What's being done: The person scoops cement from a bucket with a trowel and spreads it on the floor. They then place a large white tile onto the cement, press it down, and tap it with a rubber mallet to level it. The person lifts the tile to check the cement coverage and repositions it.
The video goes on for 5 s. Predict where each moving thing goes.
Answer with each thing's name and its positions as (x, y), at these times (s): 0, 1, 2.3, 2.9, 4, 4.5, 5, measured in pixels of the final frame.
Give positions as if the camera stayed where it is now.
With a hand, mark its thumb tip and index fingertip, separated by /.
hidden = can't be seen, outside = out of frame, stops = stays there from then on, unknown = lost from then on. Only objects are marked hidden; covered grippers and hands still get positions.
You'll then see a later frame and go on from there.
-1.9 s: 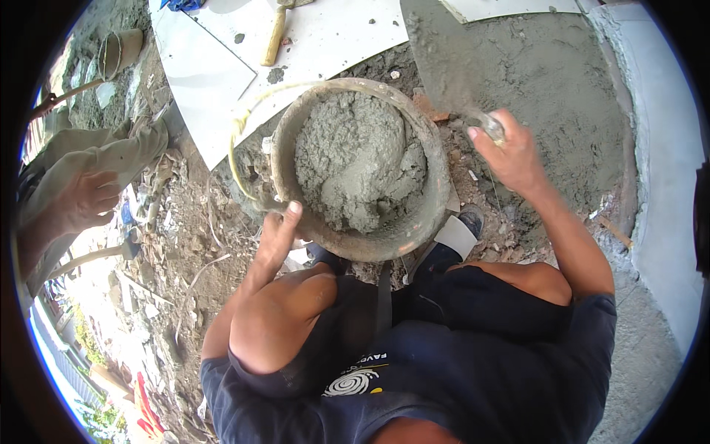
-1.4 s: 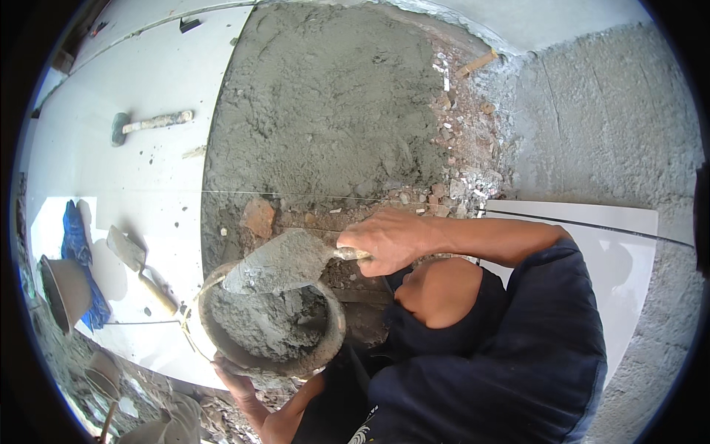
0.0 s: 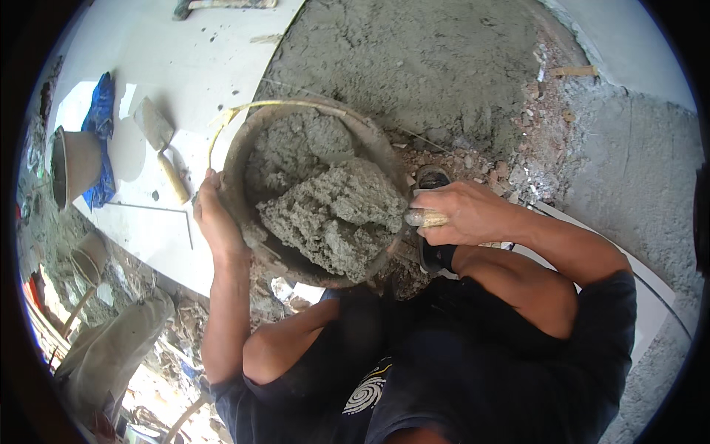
cement bucket with yellow handle: (315, 194) (306, 209) (333, 181) (336, 175) (323, 179) stops
pointed trowel with wooden handle: (372, 216) (555, 49) (366, 228) (415, 174) (540, 149) (522, 153) (342, 135)
left hand: (208, 178)/(218, 167) (195, 191)/(214, 186) (258, 111)/(252, 110) (234, 114)/(237, 113) (221, 132)/(225, 128) (227, 124)/(232, 121) (241, 112)/(240, 116)
right hand: (432, 233)/(425, 215) (561, 54)/(561, 65) (397, 231)/(402, 218) (460, 207)/(463, 192) (549, 155)/(547, 175) (531, 165)/(537, 172) (380, 142)/(379, 135)

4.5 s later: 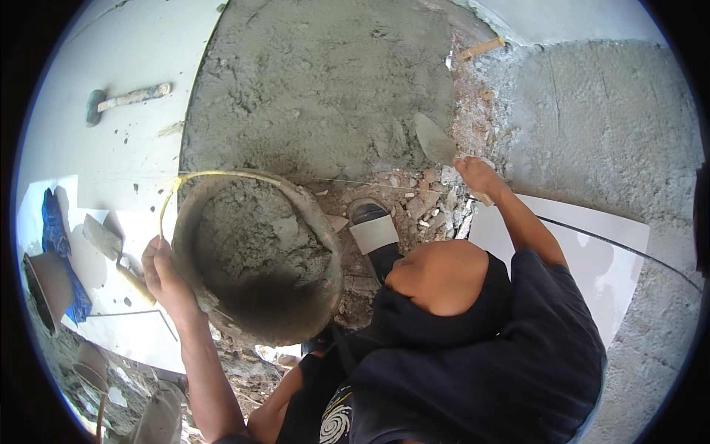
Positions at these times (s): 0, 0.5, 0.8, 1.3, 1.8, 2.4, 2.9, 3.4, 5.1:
pointed trowel with wooden handle: (446, 152) (258, 213) (289, 274) (351, 228) (383, 140) (303, 284) (387, 179) (430, 169) (355, 127)
left hand: (158, 241)/(162, 234) (164, 232)/(166, 229) (165, 247)/(164, 244) (156, 232)/(159, 226) (167, 231)/(169, 224) (163, 240)/(159, 236) (150, 245)/(149, 238) (149, 249)/(149, 240) (153, 261)/(150, 251)
right hand: (457, 162)/(467, 164) (293, 209)/(291, 202) (328, 268)/(322, 258) (405, 246)/(400, 230) (437, 179)/(437, 157) (337, 283)/(335, 270) (426, 203)/(426, 190) (439, 184)/(444, 190) (370, 133)/(379, 134)

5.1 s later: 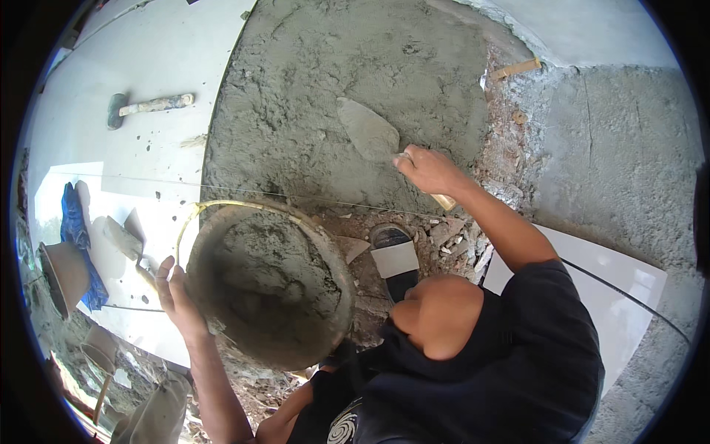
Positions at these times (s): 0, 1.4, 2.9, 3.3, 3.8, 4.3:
pointed trowel with wooden handle: (383, 147) (319, 91) (338, 276) (290, 71) (302, 76) (305, 19)
left hand: (173, 270)/(171, 259) (177, 273)/(176, 262) (192, 262)/(191, 257) (184, 295)/(184, 290) (188, 302)/(186, 296) (190, 305)/(188, 298)
right hand: (398, 155)/(408, 155) (333, 97)/(346, 108) (372, 270)/(370, 255) (324, 80)/(326, 63) (320, 71)/(340, 63) (307, 21)/(325, 24)

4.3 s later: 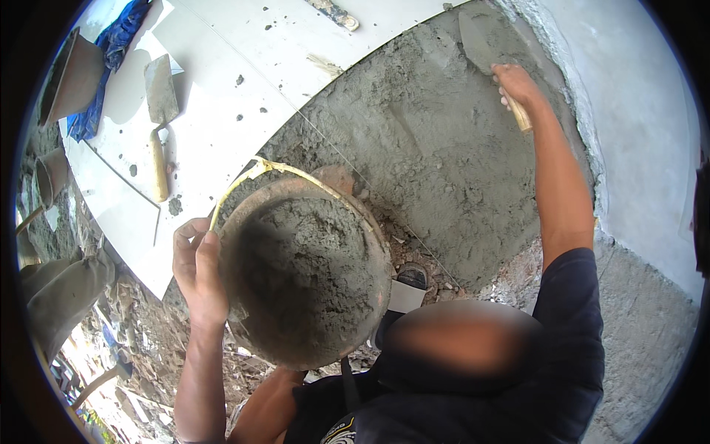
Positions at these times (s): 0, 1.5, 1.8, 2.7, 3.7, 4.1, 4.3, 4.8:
cement bucket with yellow handle: (304, 273) (307, 268) (306, 270) (298, 278) (301, 268) (304, 269) (315, 262) (311, 270)
pointed trowel with wooden handle: (488, 61) (481, 73) (489, 74) (499, 47) (444, 103) (515, 55) (538, 76) (556, 126)
left hand: (206, 236)/(206, 225) (202, 234)/(204, 225) (201, 234)/(205, 226) (195, 249)/(198, 246) (207, 244)/(206, 237) (206, 236)/(205, 233) (215, 230)/(216, 228) (206, 233)/(207, 225)
right hand: (492, 66)/(495, 78) (500, 86)/(509, 86) (509, 88)/(518, 87) (511, 57)/(518, 63) (463, 107)/(476, 123) (516, 63)/(524, 67) (543, 82)/(543, 90) (561, 135)/(564, 143)

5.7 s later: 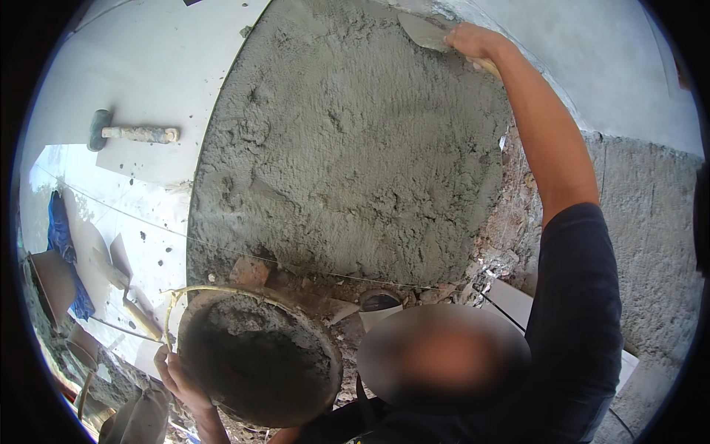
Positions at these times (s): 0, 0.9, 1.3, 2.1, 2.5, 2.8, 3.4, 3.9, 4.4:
cement bucket with yellow handle: (260, 357) (261, 355) (258, 354) (267, 355) (278, 364) (275, 370) (264, 362) (282, 365) (290, 358)
pointed trowel with wooden handle: (437, 37) (449, 42) (537, 117) (464, 197) (305, 286) (322, 342) (401, 163) (312, 320) (328, 365)
left hand: (165, 356)/(167, 348) (167, 350)/(170, 342) (161, 350)/(163, 339) (180, 339)/(181, 336) (203, 323)/(201, 322) (198, 334)/(193, 330) (182, 339)/(179, 336) (204, 343)/(197, 339) (205, 334)/(200, 329)
right hand: (458, 46)/(464, 51) (468, 66)/(469, 64) (532, 145)/(533, 145) (474, 253)/(478, 242) (341, 307)/(344, 298) (357, 357)/(354, 343) (411, 215)/(419, 193) (349, 329)/(347, 318) (372, 380)/(368, 369)

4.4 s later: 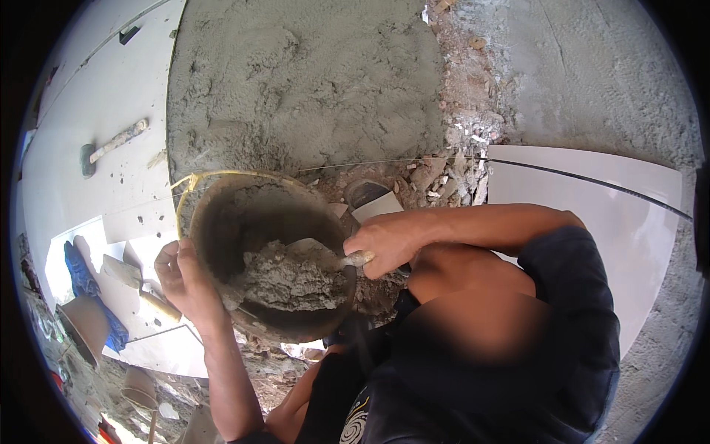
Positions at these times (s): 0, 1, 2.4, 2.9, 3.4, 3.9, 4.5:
cement bucket with yellow handle: (273, 258) (256, 273) (253, 272) (264, 272) (263, 270) (258, 273) (254, 284)
pointed trowel with wooden handle: (319, 261) (414, 98) (367, 139) (316, 258) (384, 152) (444, 32) (291, 85)
left hand: (180, 244)/(179, 246) (167, 275)/(168, 274) (169, 265)/(172, 266) (183, 263)/(180, 266) (174, 272)/(172, 271) (169, 277)/(169, 276) (179, 308)/(180, 307)
right hand: (374, 266)/(367, 256) (422, 117)/(424, 106) (415, 172)/(420, 158) (360, 261)/(353, 250) (418, 184)/(412, 171) (445, 35)/(450, 44) (302, 93)/(319, 110)

